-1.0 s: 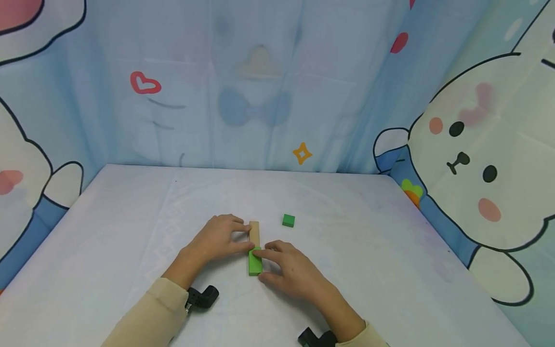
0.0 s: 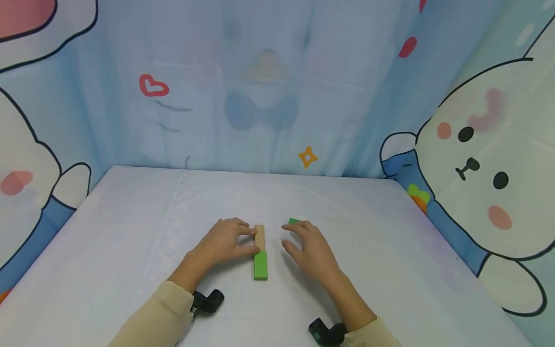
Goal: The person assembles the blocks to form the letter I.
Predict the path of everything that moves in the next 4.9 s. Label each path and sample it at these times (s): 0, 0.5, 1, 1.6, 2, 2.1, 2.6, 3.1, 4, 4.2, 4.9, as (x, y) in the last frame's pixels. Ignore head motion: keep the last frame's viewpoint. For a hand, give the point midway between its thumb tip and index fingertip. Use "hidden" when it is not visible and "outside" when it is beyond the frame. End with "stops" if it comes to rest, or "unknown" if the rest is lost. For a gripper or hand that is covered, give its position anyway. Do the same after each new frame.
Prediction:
small green cube: (294, 223) (294, 223) (294, 223) (294, 223) (294, 223) (294, 223) (292, 223) (288, 221) (284, 216) (281, 214) (279, 214)
right hand: (298, 233) (305, 221) (313, 218) (313, 220) (312, 222) (312, 222) (311, 221) (307, 219) (303, 215) (301, 213) (297, 212)

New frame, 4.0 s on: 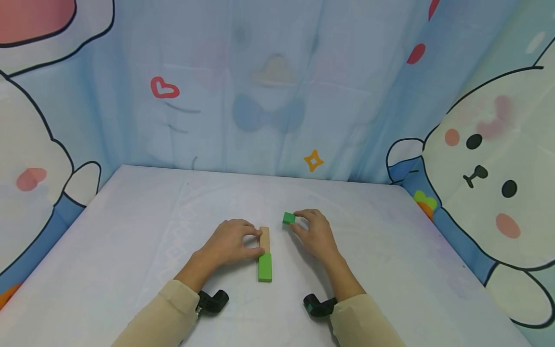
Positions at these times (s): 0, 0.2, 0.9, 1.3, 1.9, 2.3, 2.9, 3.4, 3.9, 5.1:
small green cube: (289, 219) (286, 217) (284, 216) (280, 215) (278, 214) (275, 213) (269, 213) (267, 214) (265, 217) (264, 218)
right hand: (308, 218) (306, 216) (302, 215) (299, 214) (297, 213) (294, 213) (289, 211) (286, 212) (284, 215) (289, 218)

